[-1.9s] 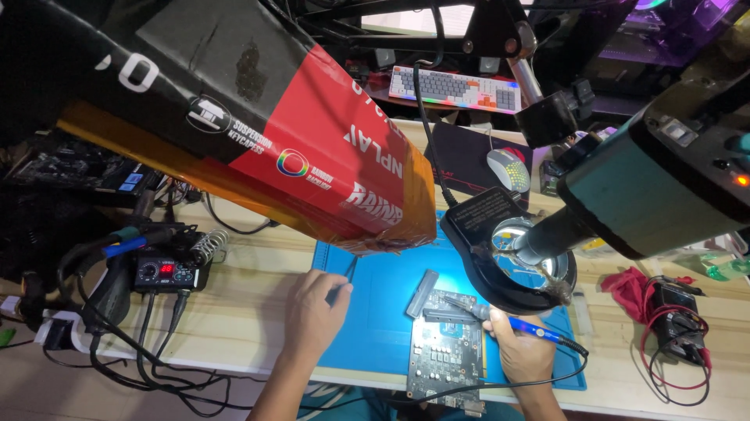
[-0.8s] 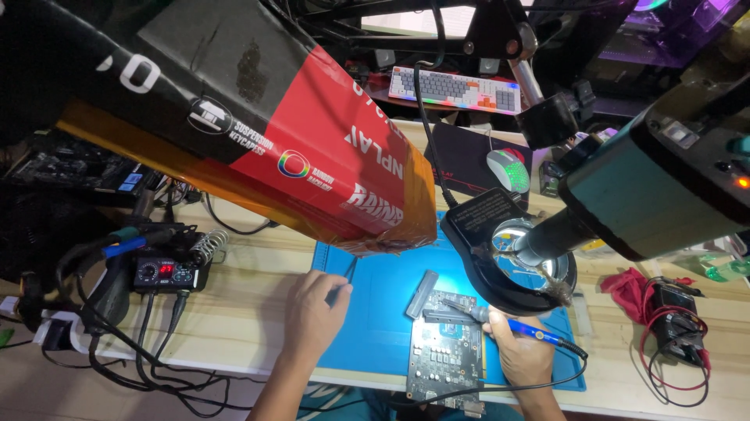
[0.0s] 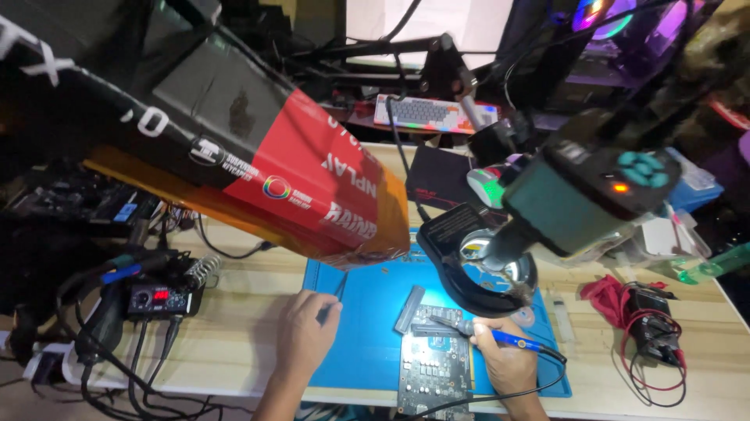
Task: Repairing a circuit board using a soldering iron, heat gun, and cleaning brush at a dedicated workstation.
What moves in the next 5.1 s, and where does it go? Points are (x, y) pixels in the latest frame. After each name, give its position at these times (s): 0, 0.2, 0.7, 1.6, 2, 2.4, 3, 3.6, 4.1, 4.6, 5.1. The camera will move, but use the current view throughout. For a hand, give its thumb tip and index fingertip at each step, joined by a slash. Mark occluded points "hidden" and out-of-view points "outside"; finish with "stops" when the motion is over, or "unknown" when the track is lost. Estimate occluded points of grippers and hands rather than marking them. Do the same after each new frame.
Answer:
blue soldering iron: (504, 338) (500, 337) (495, 334) (502, 330) (537, 290) (540, 294) (513, 311) (502, 309) stops
black soldering iron cord: (463, 402) (463, 402) (463, 402) (465, 400) (442, 349) (442, 351) (445, 369) (433, 365) stops
left hand: (336, 306)/(336, 303) (335, 305)/(335, 303) (335, 305)/(336, 304) (336, 320)/(332, 313) (367, 412)/(363, 383) (373, 382)/(372, 377) (385, 390)/(377, 395) (379, 388)/(373, 391) stops
right hand: (481, 322)/(475, 326) (478, 323)/(475, 324) (474, 321)/(472, 324) (472, 322)/(468, 306) (473, 298)/(473, 291) (470, 301)/(473, 304) (482, 305)/(486, 321) (480, 302)/(473, 310) stops

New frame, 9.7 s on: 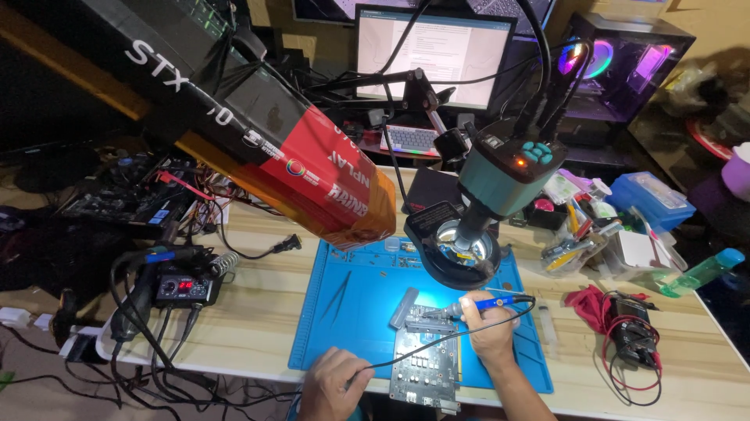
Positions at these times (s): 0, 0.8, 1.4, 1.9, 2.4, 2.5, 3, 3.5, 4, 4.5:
blue soldering iron: (485, 303) (494, 314) (487, 339) (471, 347) stops
right hand: (466, 298)/(461, 305) (474, 306)/(469, 301) (460, 327)/(466, 324) (448, 336)/(456, 331) stops

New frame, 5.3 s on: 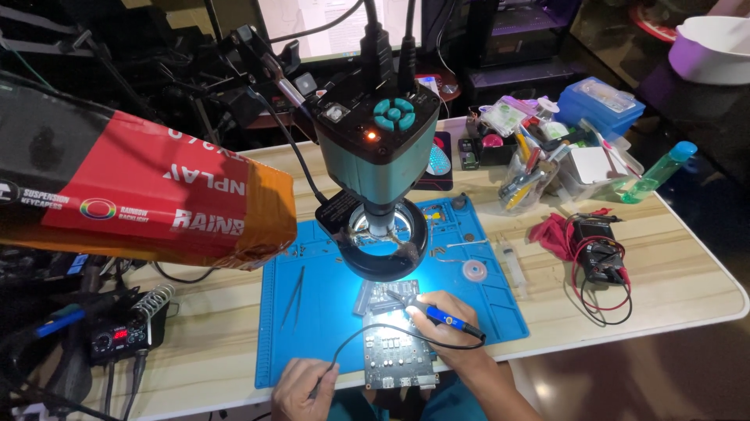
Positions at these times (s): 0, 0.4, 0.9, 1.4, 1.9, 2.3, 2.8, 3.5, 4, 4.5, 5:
blue soldering iron: (438, 315) (438, 314) (439, 314) (440, 316) (440, 318) (440, 319) (445, 318) (470, 310) (463, 299) (462, 300) (457, 303)
black soldering iron cord: (380, 325) (379, 325) (380, 325) (381, 326) (380, 327) (382, 328) (386, 337) (430, 379) (427, 365) (420, 366) (420, 366)
left hand: (336, 367)/(332, 370) (336, 367)/(332, 369) (337, 367)/(333, 370) (336, 368)/(334, 370) (335, 366)/(332, 370) (335, 366)/(334, 371) (335, 368)/(336, 370) (343, 384)/(342, 383) stops
right hand: (413, 310)/(420, 302) (413, 309)/(420, 302) (414, 309)/(421, 303) (415, 309)/(422, 302) (413, 312)/(421, 307) (415, 312)/(421, 309) (418, 311)/(420, 304) (445, 305)/(442, 293) (436, 298)/(431, 293) (433, 299)/(428, 296) (431, 304)/(428, 299)

